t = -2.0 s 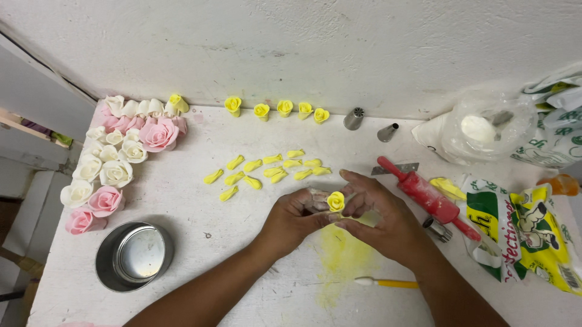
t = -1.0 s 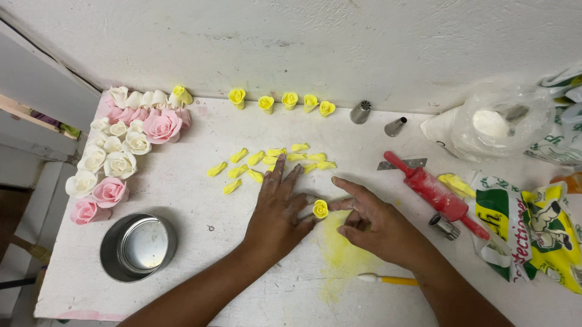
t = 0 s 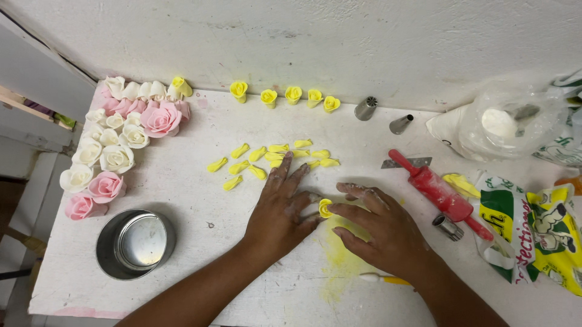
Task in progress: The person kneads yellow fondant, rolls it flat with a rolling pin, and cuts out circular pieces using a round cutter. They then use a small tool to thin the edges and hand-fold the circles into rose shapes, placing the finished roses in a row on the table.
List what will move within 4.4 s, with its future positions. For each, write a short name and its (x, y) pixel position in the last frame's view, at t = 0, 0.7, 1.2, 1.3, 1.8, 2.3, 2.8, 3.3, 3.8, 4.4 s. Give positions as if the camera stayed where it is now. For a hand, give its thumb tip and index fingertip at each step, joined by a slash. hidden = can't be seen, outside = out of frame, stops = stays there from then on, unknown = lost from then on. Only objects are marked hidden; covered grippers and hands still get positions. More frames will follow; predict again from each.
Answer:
small yellow fondant rose: (326, 208) (327, 205) (223, 97) (217, 92) (220, 87) stops
left hand: (322, 217)/(312, 205) (318, 216)/(311, 199) (230, 114)/(220, 113) (226, 106)/(215, 104) stops
right hand: (337, 229)/(329, 207) (342, 226)/(338, 184) (345, 218)/(340, 179) (345, 218)/(340, 179) (343, 220)/(338, 181) (343, 223)/(337, 183) (342, 225)/(335, 185) stops

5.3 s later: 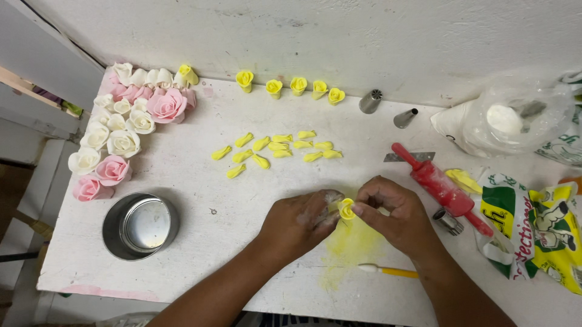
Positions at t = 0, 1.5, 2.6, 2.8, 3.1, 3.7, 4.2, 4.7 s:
small yellow fondant rose: (346, 208) (344, 193) (354, 190) (350, 189) (346, 192) (345, 194) (345, 193) (350, 194)
left hand: (338, 213)/(336, 198) (335, 208)/(332, 194) (325, 210)/(327, 190) (330, 211)/(332, 194) (332, 213)/(333, 195) (333, 210)/(334, 191) (332, 209)/(333, 189) (342, 204)/(334, 186)
right hand: (357, 204)/(357, 204) (347, 216)/(349, 178) (346, 197)/(340, 182) (345, 199)/(340, 182) (350, 206)/(345, 185) (347, 201)/(346, 186) (348, 199)/(347, 187) (352, 199)/(349, 186)

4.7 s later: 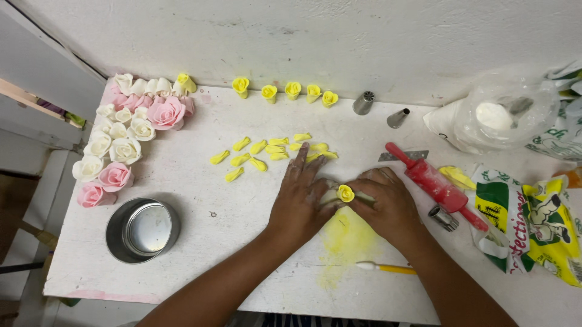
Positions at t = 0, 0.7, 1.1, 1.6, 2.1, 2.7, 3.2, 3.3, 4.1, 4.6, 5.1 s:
small yellow fondant rose: (346, 193) (332, 143) (317, 105) (313, 112) (320, 111) (326, 116) (321, 114) stops
large metal star piping tip: (364, 103) (364, 103) (364, 103) (382, 100) (387, 104) stops
narrow metal piping tip: (397, 118) (397, 118) (397, 118) (407, 111) stops
yellow modeling tool with white tip: (389, 268) (395, 260) (392, 235) (394, 215) (387, 195) (380, 187) stops
left hand: (338, 203)/(330, 186) (327, 162)/(311, 147) (316, 122)/(298, 119) (310, 129)/(294, 126) (316, 130)/(301, 125) (318, 132)/(307, 126) (313, 130)/(305, 128) (312, 129)/(305, 126) stops
right hand: (348, 198)/(345, 186) (354, 164)/(351, 137) (355, 134)/(347, 119) (367, 124)/(369, 109) (350, 135)/(347, 107) (346, 141)/(346, 108) (340, 137)/(341, 107) (340, 135)/(341, 106) stops

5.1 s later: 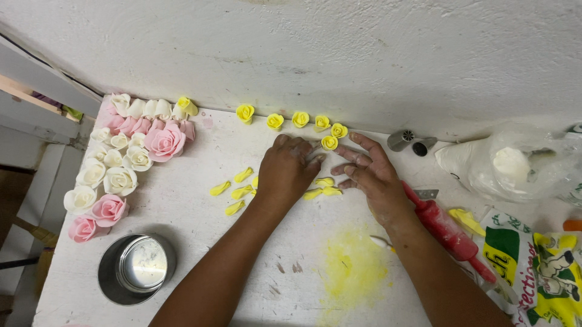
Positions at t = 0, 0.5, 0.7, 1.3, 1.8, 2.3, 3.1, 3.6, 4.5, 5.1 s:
left hand: (319, 160)/(311, 154) (322, 161)/(314, 154) (324, 162)/(315, 155) (323, 162)/(316, 154) (323, 160)/(316, 154) (318, 161)/(308, 151) (322, 157)/(310, 147) (319, 153)/(308, 139) stops
right hand: (348, 170)/(351, 137) (348, 171)/(352, 138) (351, 170)/(355, 138) (351, 169)/(356, 137) (350, 169)/(355, 137) (344, 170)/(346, 139) (345, 170)/(347, 138) (343, 170)/(340, 152) stops

